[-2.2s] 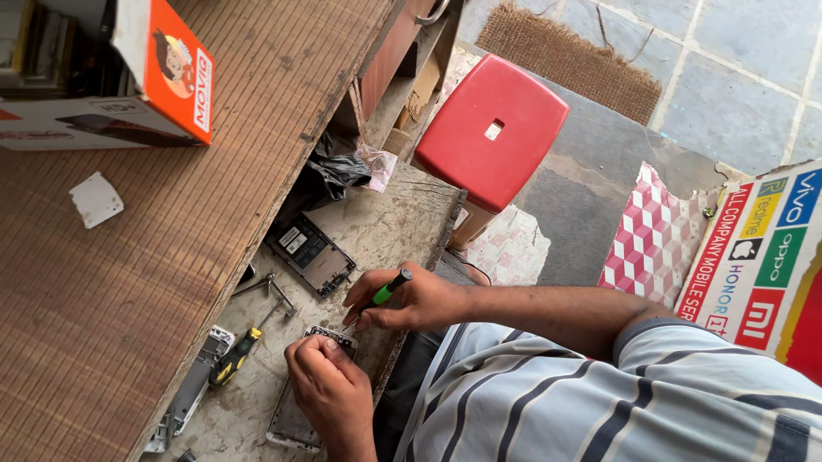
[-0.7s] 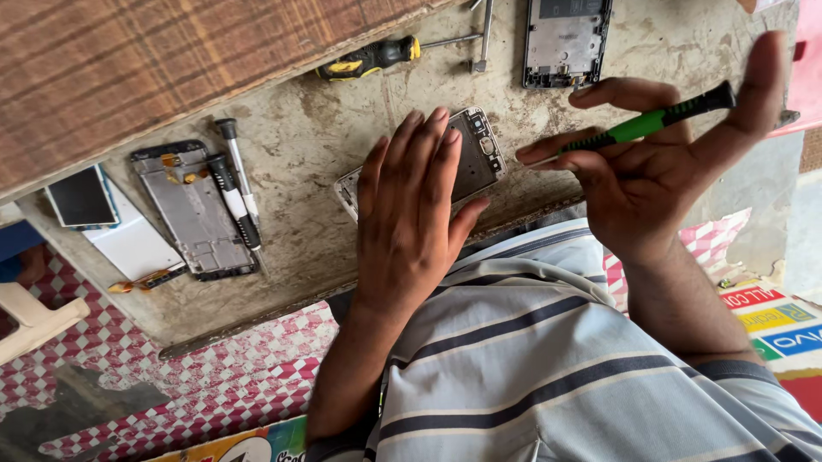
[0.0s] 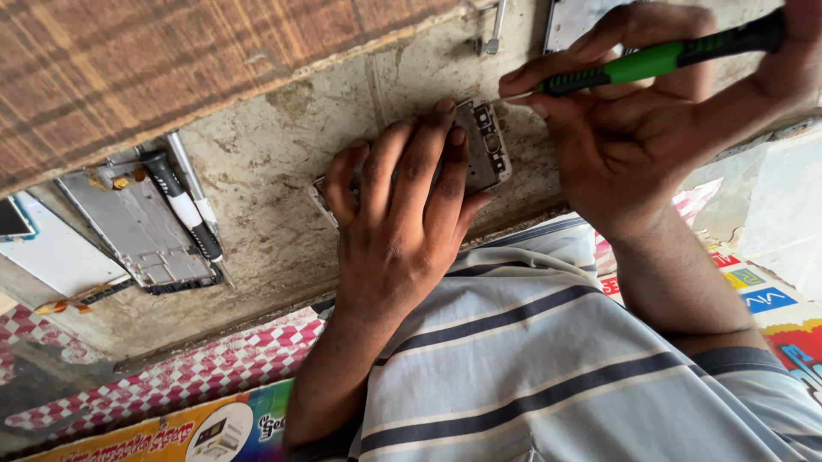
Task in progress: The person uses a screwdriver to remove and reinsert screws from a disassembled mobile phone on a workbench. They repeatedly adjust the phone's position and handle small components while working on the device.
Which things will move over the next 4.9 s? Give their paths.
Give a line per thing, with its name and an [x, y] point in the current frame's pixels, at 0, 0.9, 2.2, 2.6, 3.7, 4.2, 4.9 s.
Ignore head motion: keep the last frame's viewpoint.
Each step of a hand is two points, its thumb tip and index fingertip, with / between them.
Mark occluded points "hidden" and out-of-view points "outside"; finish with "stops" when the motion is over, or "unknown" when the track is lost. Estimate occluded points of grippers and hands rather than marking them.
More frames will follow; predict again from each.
green and black screwdriver: [646, 63] [614, 72] [623, 64] [619, 69] [619, 60] [615, 66] [565, 97]
silver phone chassis with white rim: [414, 167] [412, 166] [416, 161] [417, 165] [412, 163] [411, 167] [424, 180]
left hand: [484, 194]/[454, 141] [481, 190]/[449, 160] [485, 183]/[452, 137] [482, 189]/[454, 146] [479, 190]/[450, 150] [477, 194]/[448, 157] [485, 222]/[463, 193]
right hand: [558, 95]/[669, 12] [517, 97]/[519, 101] [520, 95]/[548, 135] [528, 100]/[530, 124] [529, 99]/[518, 108] [525, 96]/[532, 76] [560, 111]/[764, 77]

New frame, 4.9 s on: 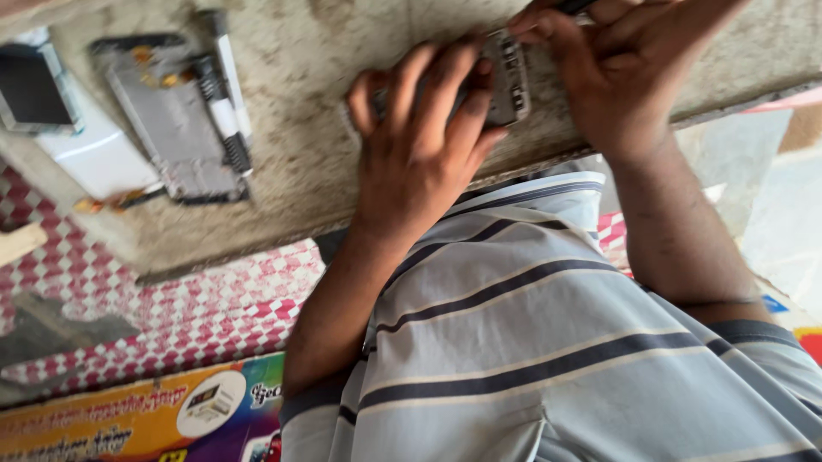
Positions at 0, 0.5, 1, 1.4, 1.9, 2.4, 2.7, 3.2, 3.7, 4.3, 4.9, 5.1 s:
green and black screwdriver: [574, 5] [582, 4] [592, 3] outside [620, 8] [613, 10] [611, 11] [610, 7] [619, 4] [612, 7] stops
left hand: [492, 134]/[475, 94] [495, 144]/[476, 95] [499, 134]/[476, 91] [503, 126]/[478, 83] [495, 129]/[472, 86] [491, 131]/[470, 87] [492, 132]/[468, 83] stops
right hand: [568, 31]/outside [599, 14]/outside [566, 20]/outside [545, 8]/outside [548, 19]/outside [540, 20]/outside [541, 22]/outside [537, 17]/outside [545, 14]/outside [543, 14]/outside stops

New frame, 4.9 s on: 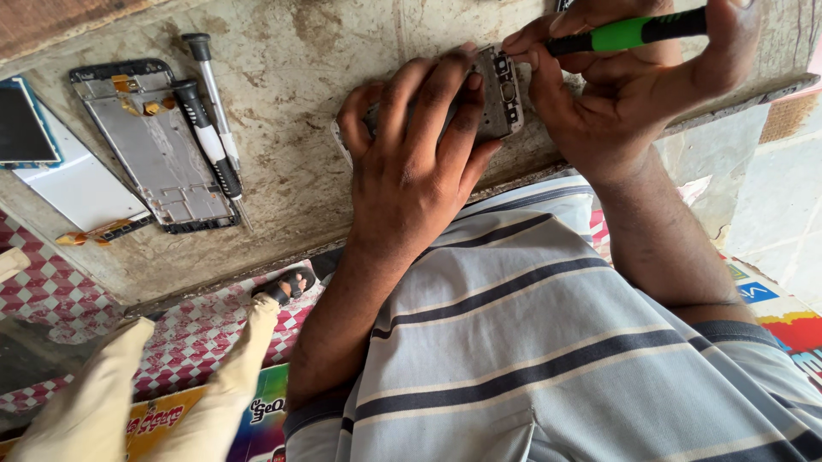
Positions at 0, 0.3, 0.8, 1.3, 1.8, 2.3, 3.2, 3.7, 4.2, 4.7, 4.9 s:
green and black screwdriver: [618, 35] [617, 30] [634, 4] [566, 22] [503, 39] [523, 32] [547, 34] [543, 31] [573, 23] [593, 12] outside
silver phone chassis with white rim: [429, 108] [429, 107] [445, 93] [463, 72] [419, 122] [423, 121] [414, 115] [418, 114] [427, 112] [435, 99] [449, 80]
left hand: [491, 146]/[467, 103] [491, 146]/[468, 99] [506, 134]/[481, 87] [508, 100]/[493, 64] [469, 133]/[447, 87] [476, 129]/[449, 75] [467, 134]/[446, 78] [462, 136]/[444, 80] [467, 139]/[442, 85] [483, 141]/[460, 82] [499, 116]/[474, 56]
right hand: [544, 40]/[716, 16] [541, 38]/[709, 8] [549, 29]/outside [563, 9]/outside [475, 65]/outside [482, 57]/outside [489, 59]/outside [490, 60]/outside [504, 50]/outside [542, 28]/outside [559, 4]/outside

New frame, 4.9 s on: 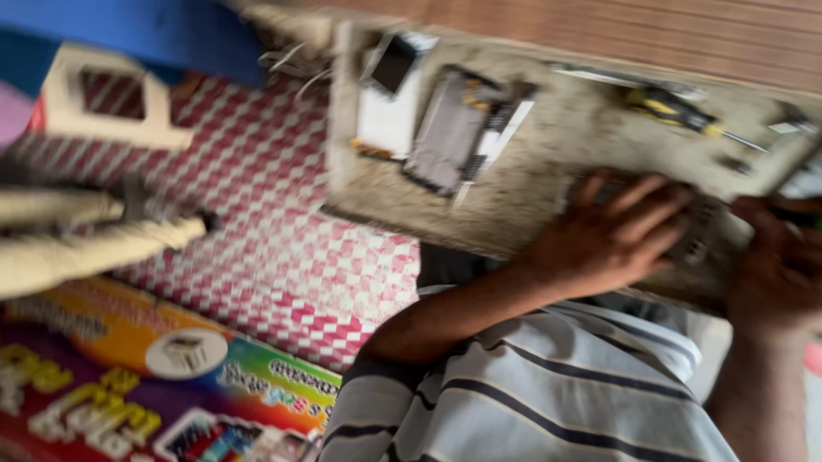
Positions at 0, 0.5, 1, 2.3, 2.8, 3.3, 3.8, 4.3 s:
green and black screwdriver: [807, 221] [815, 227] outside [809, 245] [811, 252] [801, 249] stops
silver phone chassis with white rim: [645, 218] [640, 208] [630, 218] [623, 225] stops
left hand: [668, 265]/[680, 213] [665, 263]/[683, 207] [655, 271]/[668, 226] [656, 272]/[660, 236] stops
right hand: [766, 218]/[759, 207] [758, 223]/[741, 209] [755, 224]/outside [737, 229]/outside [738, 231]/outside [733, 231]/outside [732, 228]/outside [729, 228]/outside

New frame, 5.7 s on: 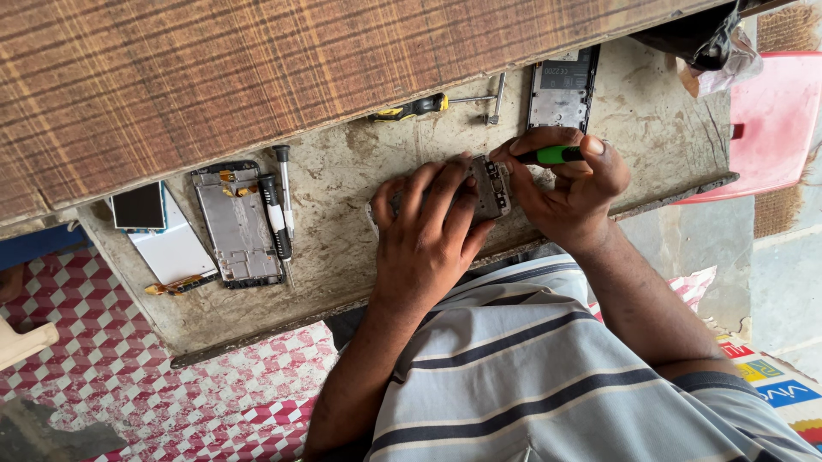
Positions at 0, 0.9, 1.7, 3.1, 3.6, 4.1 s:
green and black screwdriver: [550, 155] [549, 157] [547, 164] [551, 162] [559, 154] [545, 122]
silver phone chassis with white rim: [439, 200] [440, 200] [440, 201] [441, 201] [448, 196] [457, 174]
left hand: [490, 224]/[468, 193] [489, 224]/[469, 193] [489, 227]/[470, 191] [490, 227]/[470, 195] [492, 224]/[474, 191] [501, 204]/[479, 166]
right hand: [512, 160]/[583, 145] [510, 163]/[583, 148] [515, 165]/[580, 156] [515, 163]/[580, 154] [526, 158]/[567, 155] [537, 140]/[530, 139]

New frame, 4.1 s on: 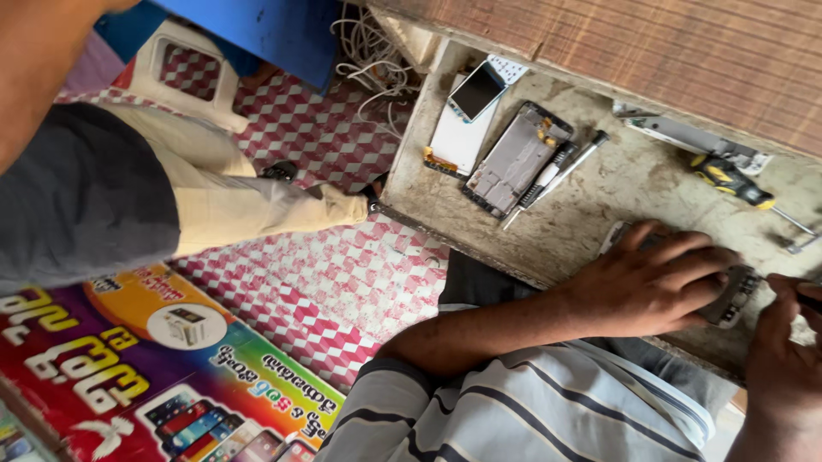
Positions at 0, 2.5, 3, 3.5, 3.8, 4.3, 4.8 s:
green and black screwdriver: [809, 302] hidden outside outside outside outside outside
right hand: [784, 309]/[777, 303] [790, 278]/[773, 267] [815, 314]/outside [797, 307]/outside [792, 307]/outside [787, 307]/outside [783, 308]/outside

